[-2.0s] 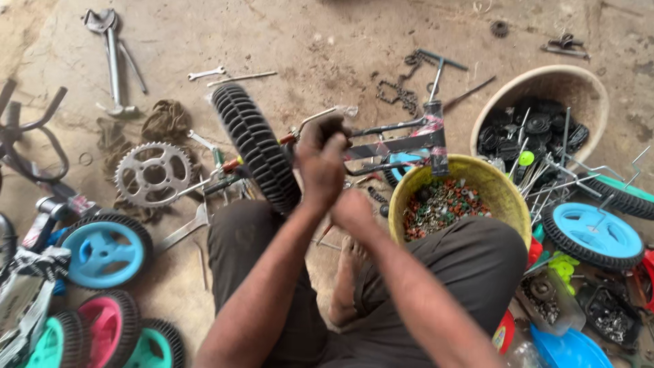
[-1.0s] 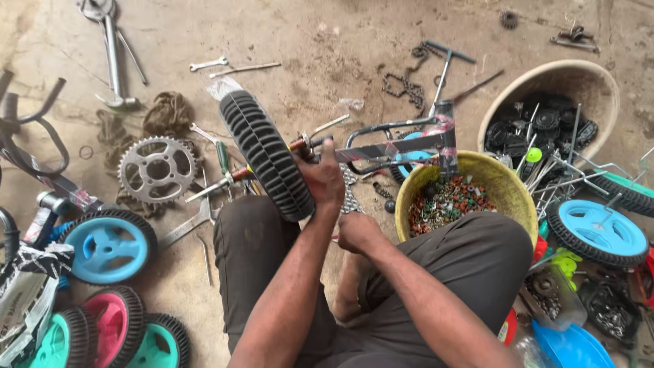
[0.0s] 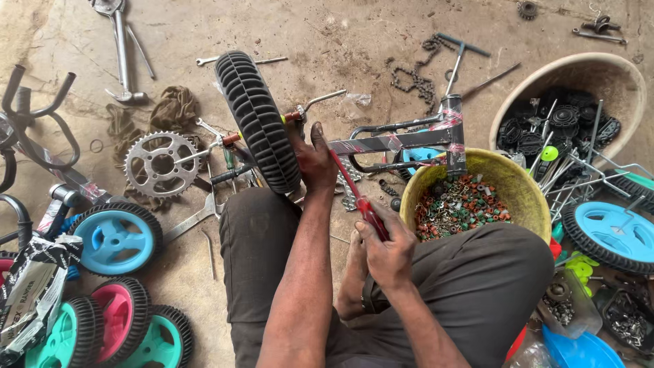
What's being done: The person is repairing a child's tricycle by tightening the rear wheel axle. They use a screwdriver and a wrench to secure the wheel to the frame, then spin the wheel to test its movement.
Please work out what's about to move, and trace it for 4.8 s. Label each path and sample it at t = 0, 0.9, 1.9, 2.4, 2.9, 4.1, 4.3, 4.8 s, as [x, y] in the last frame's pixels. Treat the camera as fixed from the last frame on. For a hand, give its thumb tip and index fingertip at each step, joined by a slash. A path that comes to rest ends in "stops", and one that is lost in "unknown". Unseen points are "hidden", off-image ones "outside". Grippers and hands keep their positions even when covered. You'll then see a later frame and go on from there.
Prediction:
tricycle frame with red wheel: [307, 148] [305, 143] [310, 135] [314, 134] [310, 141] [313, 136] [310, 137] [307, 134]
red-handled screwdriver: [358, 196] [333, 182] [331, 164] [333, 168] [331, 169] [330, 169] [328, 167] [324, 165]
left hand: [315, 124]/[290, 116] [315, 117]/[302, 107] [305, 107]/[308, 98] [313, 115]/[310, 102] [311, 113]/[307, 102] [322, 101]/[313, 102] [319, 97]/[311, 101] [319, 90]/[313, 96]
right hand: [359, 222]/[372, 200] [342, 210]/[348, 198] [347, 189]/[355, 180] [335, 193]/[327, 187] [347, 190]/[348, 185] [328, 196]/[344, 175] [328, 197]/[342, 174] [333, 188]/[340, 175]

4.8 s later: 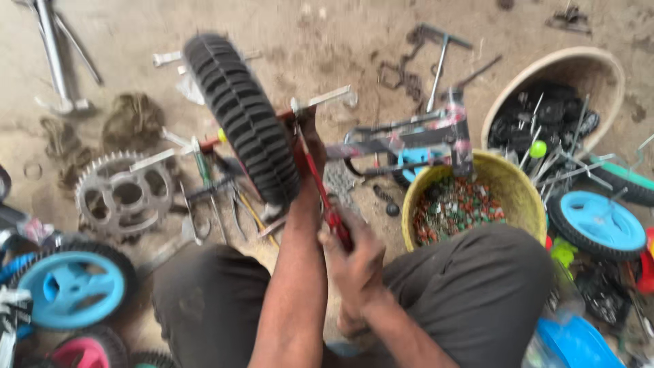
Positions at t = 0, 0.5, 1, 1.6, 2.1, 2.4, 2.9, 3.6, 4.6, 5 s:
tricycle frame with red wheel: [298, 153] [302, 141] [304, 146] [303, 150] [303, 141] [301, 144] [303, 144] [299, 147] [298, 152] [303, 150]
red-handled screwdriver: [324, 194] [333, 191] [333, 184] [332, 203] [337, 189] [331, 187] [334, 194] [324, 191] [328, 202] [332, 212]
left hand: [312, 103]/[303, 108] [310, 107]/[301, 111] [316, 104]/[305, 107] [315, 106]/[304, 106] [314, 104]/[296, 96] [313, 105]/[296, 101] [315, 107]/[294, 102] [314, 112]/[294, 109] [312, 112]/[293, 106] [315, 174]/[299, 155]
right hand: [338, 222]/[343, 205] [350, 210]/[337, 209] [343, 223]/[360, 204] [348, 213]/[335, 209] [355, 206]/[339, 201] [347, 216]/[346, 201] [348, 212]/[333, 203] [332, 218]/[336, 200] [347, 219]/[333, 207] [351, 231]/[336, 220]

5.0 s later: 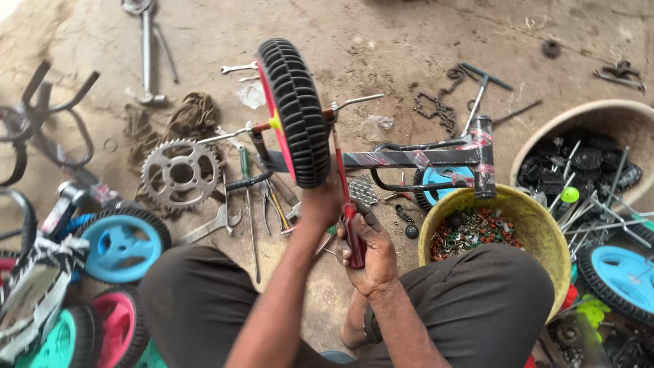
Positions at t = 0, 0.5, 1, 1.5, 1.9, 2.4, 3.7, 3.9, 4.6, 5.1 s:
tricycle frame with red wheel: [332, 155] [327, 161] [329, 168] [333, 155] [308, 142] [298, 139] [293, 142] stops
red-handled screwdriver: [346, 199] [336, 234] [473, 157] [466, 156] [436, 144] [360, 205] [319, 175] stops
left hand: [339, 177]/[328, 160] [276, 146]/[262, 127] [269, 157]/[274, 139] [276, 120]/[262, 113] [270, 134]/[251, 116] [265, 144]/[249, 136] [264, 146]/[260, 149] [261, 147]/[257, 146] [254, 151]/[248, 144] [261, 147]/[253, 147]
right hand: [361, 217]/[349, 208] [341, 246]/[344, 232] [432, 177]/[459, 177] [430, 154]/[437, 155] [401, 145]/[409, 145] [365, 239]/[370, 213] [345, 195]/[340, 177] [347, 195]/[340, 175] [347, 194]/[339, 176] [342, 186]/[342, 174]

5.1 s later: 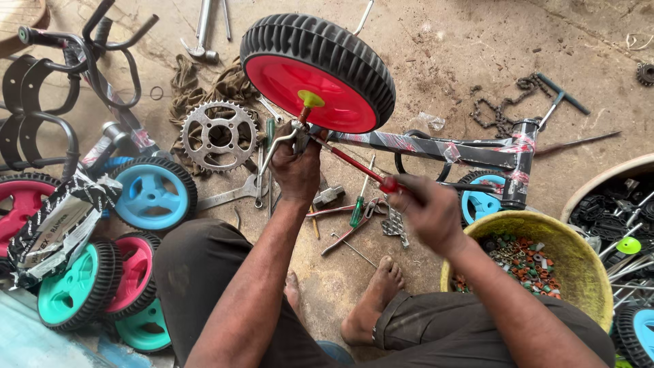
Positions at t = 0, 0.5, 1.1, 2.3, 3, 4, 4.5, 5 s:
left hand: [318, 133]/[311, 131] [310, 132]/[310, 126] [314, 134]/[311, 138] [313, 129]/[311, 130] [317, 127]/[310, 135] [302, 115]/[306, 125] [299, 115]/[310, 124] [308, 117]/[314, 128]
right hand: [393, 194]/[395, 180] [399, 187]/[407, 172] [394, 192]/[398, 183] [388, 199]/[396, 179] [397, 188]/[395, 180] [395, 201]/[398, 179] [397, 202]/[405, 180] [405, 187]/[409, 177]

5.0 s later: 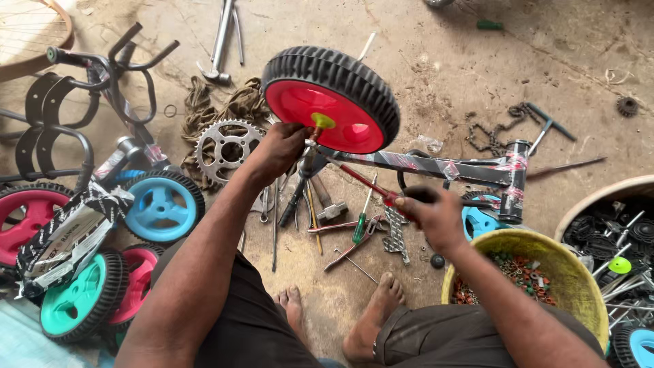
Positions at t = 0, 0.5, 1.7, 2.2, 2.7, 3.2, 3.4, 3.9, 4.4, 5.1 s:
red-handled screwdriver: [379, 191] [379, 186] [388, 188] [388, 181] [392, 183] [388, 177] [404, 183] [420, 140] [419, 140] [411, 142]
left hand: [312, 127]/[317, 138] [308, 125]/[317, 131] [320, 127]/[328, 137] [305, 121]/[306, 131] [321, 177]/[307, 188] [310, 166]/[311, 171] [280, 138]/[286, 146] [296, 144]/[305, 160] [324, 167]/[324, 179] [310, 185]/[315, 176]
right hand: [402, 193]/[407, 184] [397, 193]/[403, 184] [406, 194]/[398, 192] [396, 202]/[404, 179] [398, 202]/[406, 179] [399, 202]/[403, 178] [413, 197]/[419, 182] [430, 163]/[436, 152] [425, 163]/[432, 150] [421, 168]/[426, 147]

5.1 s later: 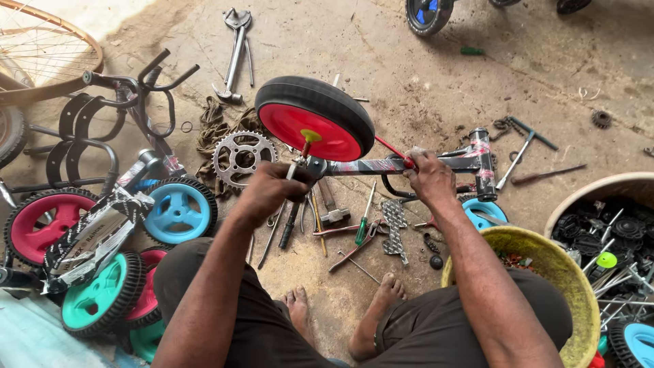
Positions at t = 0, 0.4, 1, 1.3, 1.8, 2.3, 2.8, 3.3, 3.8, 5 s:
tricycle frame with red wheel: [345, 160] [344, 159] [345, 159] [342, 159] [349, 154] [359, 128] [379, 154] [378, 154] [374, 154] [379, 165]
red-handled screwdriver: [399, 154] [398, 151] [403, 154] [399, 198] [385, 265] stops
left hand: [305, 187]/[309, 180] [321, 193]/[313, 195] [296, 181]/[289, 177] [254, 130]/[257, 134] [299, 126]/[284, 71] [331, 129]/[294, 116] [386, 186]/[343, 149] [331, 178]/[336, 172] [341, 175]/[340, 167] [343, 174]/[346, 167]
right hand: [407, 176]/[411, 157] [406, 173]/[411, 155] [409, 174]/[414, 157] [411, 210]/[414, 205] [392, 164]/[392, 174] [414, 120]/[411, 117] [401, 202]/[401, 196] [420, 201]/[411, 195] [411, 216]/[414, 215] [417, 227]/[413, 220]

